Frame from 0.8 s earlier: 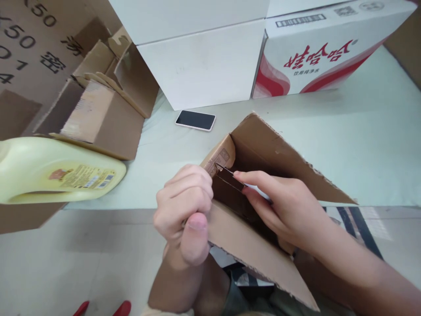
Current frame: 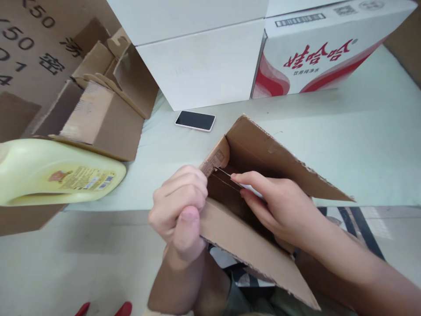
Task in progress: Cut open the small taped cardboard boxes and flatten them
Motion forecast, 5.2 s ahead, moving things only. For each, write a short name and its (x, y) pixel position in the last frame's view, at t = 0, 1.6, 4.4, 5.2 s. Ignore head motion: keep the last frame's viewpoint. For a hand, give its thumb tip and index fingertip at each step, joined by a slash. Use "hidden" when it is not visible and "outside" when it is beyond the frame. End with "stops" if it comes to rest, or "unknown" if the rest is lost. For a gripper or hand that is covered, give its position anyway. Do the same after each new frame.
small brown cardboard box: (257, 206) (239, 198) (205, 127) (236, 143)
white utility knife: (247, 187) hidden (264, 169) (307, 154)
left hand: (195, 203)/(195, 225) (169, 170)/(173, 191) unknown

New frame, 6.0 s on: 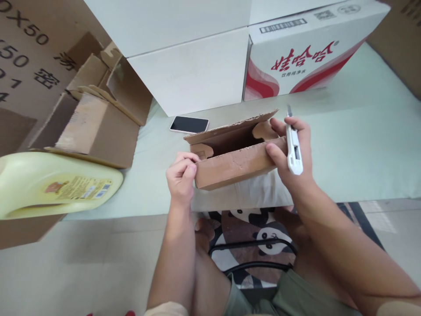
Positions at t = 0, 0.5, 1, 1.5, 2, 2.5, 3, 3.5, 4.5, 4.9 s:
white utility knife: (293, 146) (294, 152) (294, 153) (294, 152) (294, 152) (294, 153) (294, 153) (296, 151) stops
left hand: (194, 163)/(193, 179) (192, 159)/(193, 170) stops
right hand: (264, 147)/(281, 123) (269, 143)/(274, 130) (270, 143)/(273, 132) (269, 144)/(273, 133) (268, 145)/(273, 133) (268, 146)/(273, 133) (268, 146)/(273, 133) (275, 143)/(275, 133) (275, 146)/(275, 134) (274, 147)/(275, 134)

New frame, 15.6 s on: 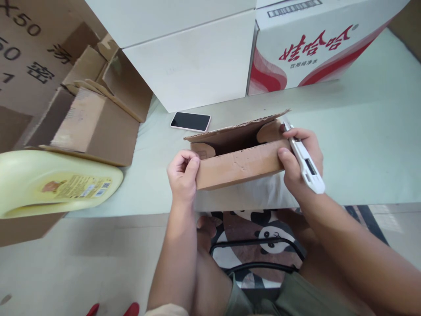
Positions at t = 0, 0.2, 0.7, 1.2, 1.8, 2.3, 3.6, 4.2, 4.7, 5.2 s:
left hand: (198, 156)/(196, 164) (197, 155)/(196, 164) (183, 150)/(190, 167) (197, 161)/(193, 166) (194, 167)/(194, 166) (196, 163)/(195, 166) stops

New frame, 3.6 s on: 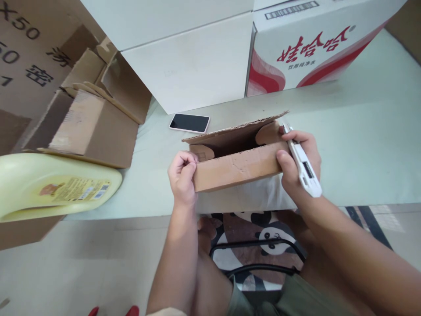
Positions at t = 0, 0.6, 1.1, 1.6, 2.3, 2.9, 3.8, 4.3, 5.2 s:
white utility knife: (303, 163) (303, 163) (303, 163) (303, 163) (303, 163) (303, 164) (303, 164) (302, 164) (314, 158)
right hand: (278, 153)/(281, 140) (278, 153)/(281, 140) (278, 153)/(281, 140) (278, 153)/(282, 140) (278, 152)/(281, 140) (277, 153)/(282, 140) (278, 152)/(281, 140) (277, 153)/(282, 140) (294, 151)/(298, 137)

